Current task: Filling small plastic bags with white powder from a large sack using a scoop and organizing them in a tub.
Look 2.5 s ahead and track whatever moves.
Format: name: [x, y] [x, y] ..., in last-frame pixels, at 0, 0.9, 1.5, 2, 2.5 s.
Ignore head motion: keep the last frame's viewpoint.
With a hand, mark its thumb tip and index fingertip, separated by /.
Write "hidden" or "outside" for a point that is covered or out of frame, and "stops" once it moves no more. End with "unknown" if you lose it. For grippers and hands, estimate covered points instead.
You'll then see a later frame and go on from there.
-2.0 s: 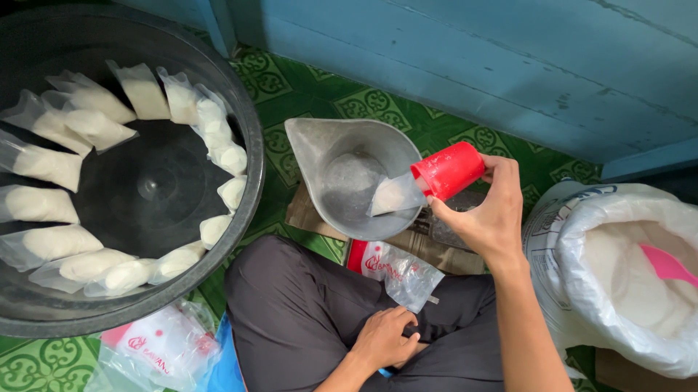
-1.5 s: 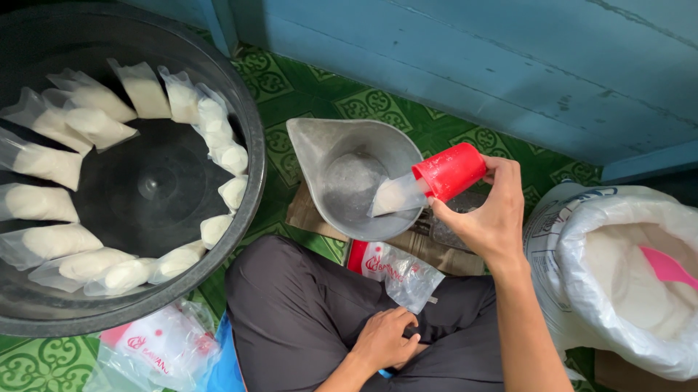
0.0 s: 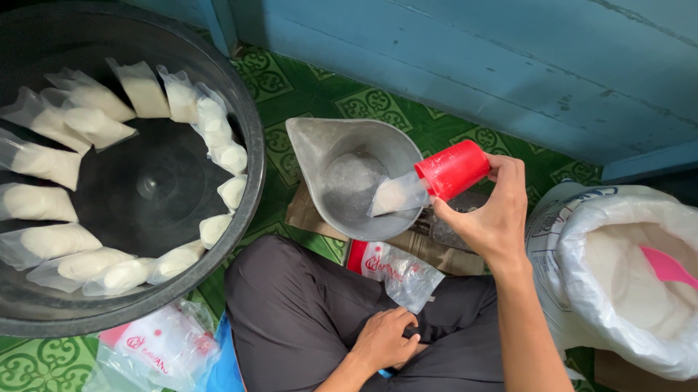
red plastic cup: [454, 169] [454, 169] [475, 181] [596, 228] [694, 290]
left hand: [416, 337]/[414, 327] [418, 336]/[415, 327] [414, 337]/[409, 328] [402, 338]/[398, 330] [384, 328]/[379, 327]
right hand: [437, 198]/[481, 160] [439, 198]/[482, 160] [488, 190]/[496, 171] [614, 241]/[613, 222] [671, 291]/outside

